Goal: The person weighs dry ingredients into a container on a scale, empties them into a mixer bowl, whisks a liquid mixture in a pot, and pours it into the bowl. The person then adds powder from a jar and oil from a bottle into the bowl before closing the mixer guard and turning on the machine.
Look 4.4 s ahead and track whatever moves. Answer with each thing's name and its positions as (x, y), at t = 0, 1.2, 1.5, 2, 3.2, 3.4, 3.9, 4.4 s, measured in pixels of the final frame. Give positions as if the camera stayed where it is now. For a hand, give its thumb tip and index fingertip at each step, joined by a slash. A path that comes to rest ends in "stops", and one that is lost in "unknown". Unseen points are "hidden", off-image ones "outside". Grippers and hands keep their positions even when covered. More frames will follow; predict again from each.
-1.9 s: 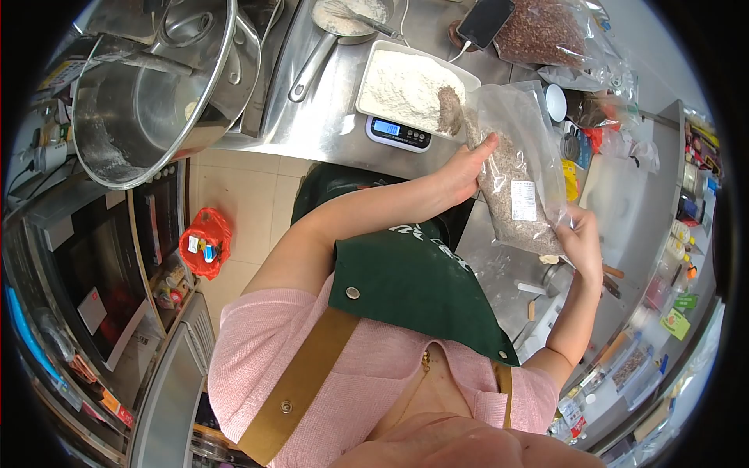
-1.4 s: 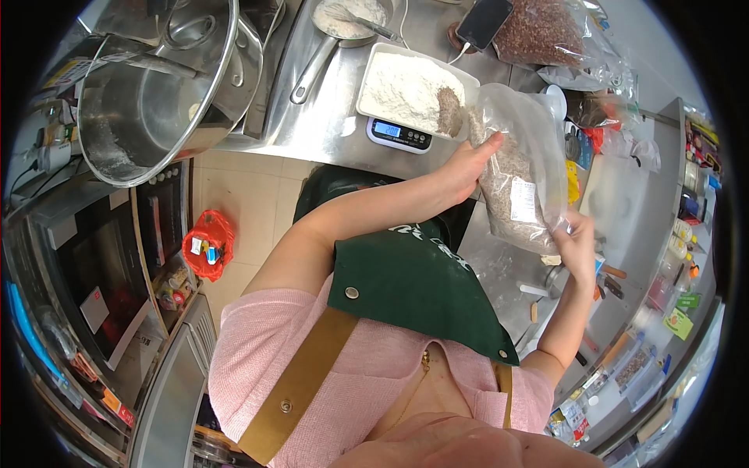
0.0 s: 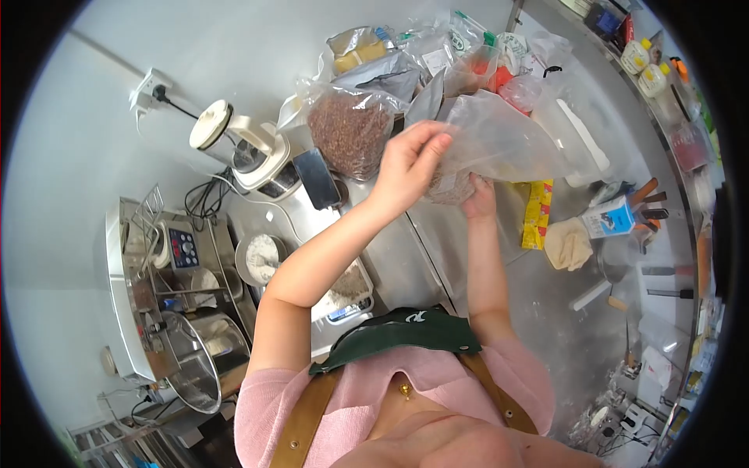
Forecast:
clear plastic bag of brown bran: (482, 146) (445, 51) (435, 53) hidden hidden hidden hidden hidden
white rectangular plastic container: (345, 287) (345, 287) (345, 287) (328, 284) (207, 420) (196, 421) (187, 402) (174, 393)
left hand: (445, 139)/(451, 132) (354, 83)/(361, 83) (254, 259)/(257, 252) (282, 301)/(291, 295) (184, 433)/(188, 420) (177, 424)/(183, 414) (165, 393)/(174, 390) (185, 408)/(166, 381)
right hand: (472, 171)/(473, 148) (471, 33)/(479, 35) (469, 69)/(475, 61) (358, 261)/(357, 257) (221, 432)/(222, 401) (209, 444)/(200, 405) (214, 422)/(181, 411) (178, 411)/(160, 403)

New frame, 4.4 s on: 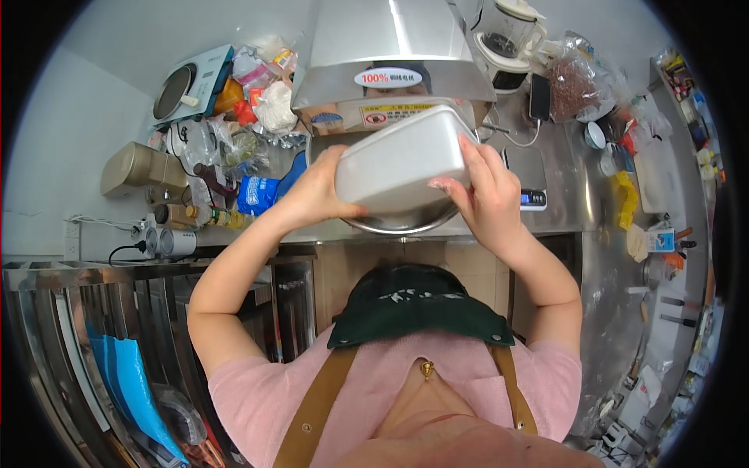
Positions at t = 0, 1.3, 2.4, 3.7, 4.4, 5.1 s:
white rectangular plastic container: (404, 161) (413, 152) (378, 130) (383, 109) (351, 116) (357, 128)
left hand: (362, 211)/(350, 150) (367, 218)/(350, 167) (384, 221)/(359, 171) (368, 183)/(350, 143) (371, 202)/(355, 152) (394, 218)/(364, 176)
right hand: (442, 181)/(461, 134) (565, 167)/(573, 132) (452, 230)/(432, 219) (476, 169)/(488, 147) (477, 201)/(502, 159) (551, 242)/(565, 214)

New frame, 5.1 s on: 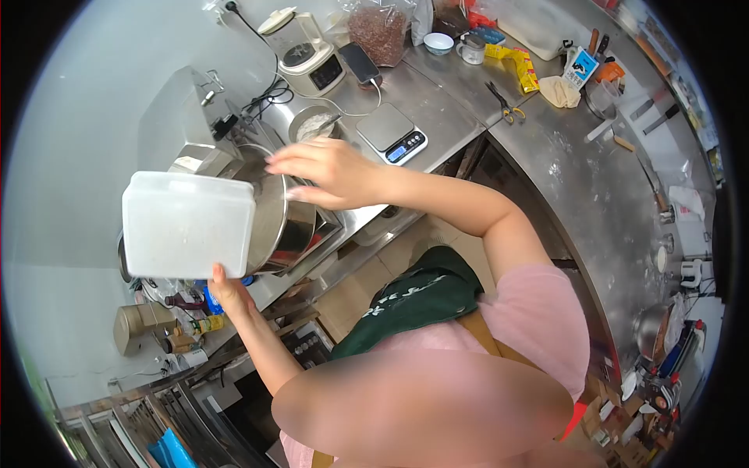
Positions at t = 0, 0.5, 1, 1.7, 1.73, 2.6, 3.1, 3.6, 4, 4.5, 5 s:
white rectangular plastic container: (188, 225) (423, 116) (451, 94) (433, 84) stops
steel saucepan with grey handle: (314, 126) (314, 126) (314, 126) (327, 145) (329, 148) (345, 169) stops
metal whisk: (326, 123) (326, 123) (326, 123) (336, 144) (339, 147) (346, 154) (343, 155) (345, 154) (359, 161) (359, 156) (356, 154)
left hand: (218, 264)/(210, 248) (396, 140)/(398, 110) (341, 133)/(316, 129) (357, 167)/(356, 173) (360, 170)/(359, 176) (378, 199)/(377, 204) (377, 197)/(375, 203) (379, 197)/(377, 202) (378, 195)/(377, 205) (376, 196)/(374, 202) (369, 192)/(373, 199)
right hand: (291, 197)/(276, 171) (499, 92)/(473, 113) (477, 99)/(473, 105) (356, 137)/(343, 135) (357, 138)/(344, 138) (360, 140)/(346, 146) (354, 140)/(344, 147) (358, 141)/(350, 147) (363, 140)/(355, 147) (363, 134)/(354, 145) (366, 135)/(359, 145)

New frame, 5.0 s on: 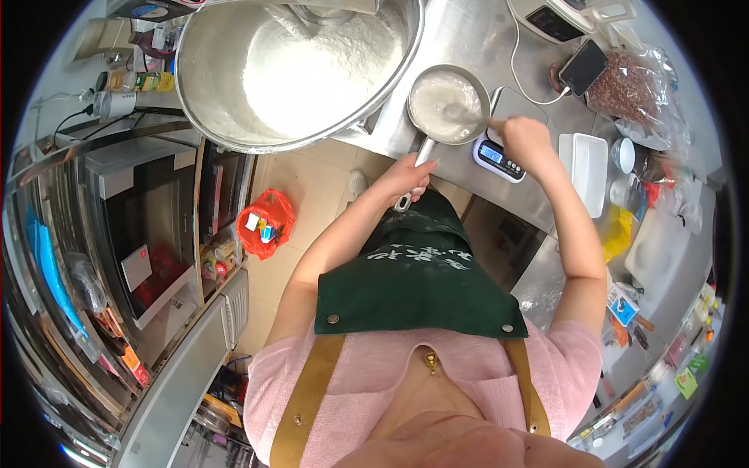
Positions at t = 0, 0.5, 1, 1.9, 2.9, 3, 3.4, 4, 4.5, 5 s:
metal whisk: (475, 118) (462, 85) (473, 129) (475, 108) (453, 112) (477, 103) (458, 124) (461, 114) (471, 131) (484, 120)
right hand: (509, 134)/(490, 122) (502, 93)/(474, 79) (502, 129)/(485, 123) (499, 141)/(484, 119) (485, 129)/(462, 109) (503, 127)/(481, 110) (487, 135)/(473, 124) (485, 130)/(473, 120) (500, 145)/(480, 133) (507, 135)/(489, 122)

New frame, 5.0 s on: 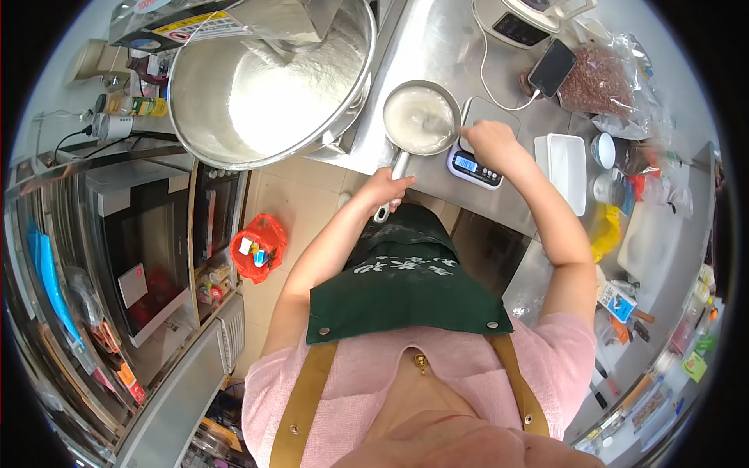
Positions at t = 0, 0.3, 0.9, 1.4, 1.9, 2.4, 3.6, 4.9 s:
steel saucepan with grey handle: (421, 117) (422, 117) (422, 117) (420, 116) (420, 116) (419, 117) (421, 117) (346, 265)
metal whisk: (452, 130) (454, 134) (427, 87) (443, 109) (436, 121) (432, 136) (435, 126) (398, 281)
left hand: (414, 180)/(404, 185) (415, 178)/(404, 184) (412, 179)/(403, 184) (412, 177)/(400, 183) (414, 178)/(404, 181) (412, 177)/(402, 183) (413, 177)/(404, 181) (343, 333)/(335, 330)
right hand: (475, 141)/(457, 131) (483, 146)/(461, 136) (454, 86)/(449, 84) (470, 125)/(455, 111) (466, 140)/(457, 125) (460, 143)/(467, 141) (461, 130)/(453, 122) (450, 291)/(456, 287)

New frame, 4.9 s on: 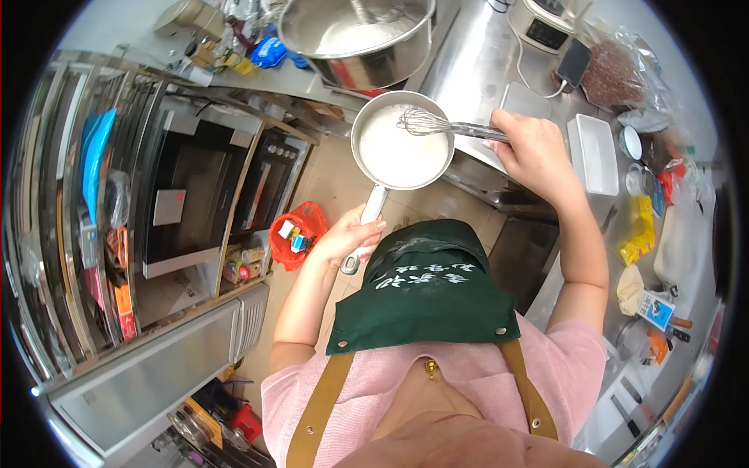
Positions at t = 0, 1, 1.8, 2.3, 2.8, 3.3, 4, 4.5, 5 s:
steel saucepan with grey handle: (403, 140) (262, 24) outside outside outside (264, 2) (286, 16) (301, 8) (294, 9)
metal whisk: (452, 126) outside (443, 21) (450, 23) (446, 32) (435, 29) (350, 1) (373, 10) (380, 11)
left hand: (387, 223)/(378, 224) (263, 100)/(272, 99) (282, 28)/(292, 28) (301, 16)/(300, 23) (309, 33)/(303, 37) (296, 78)/(289, 72) (295, 87)/(283, 84) (291, 79)/(282, 73) (278, 78)/(268, 71)
right hand: (498, 142)/(503, 132) (456, 13)/(459, 7) (480, 42)/(480, 37) (485, 44)/(484, 40) (482, 51)/(480, 47) (473, 49)/(468, 41) (381, 14)/(367, 0) (411, 29)/(397, 13) (421, 35)/(408, 17)

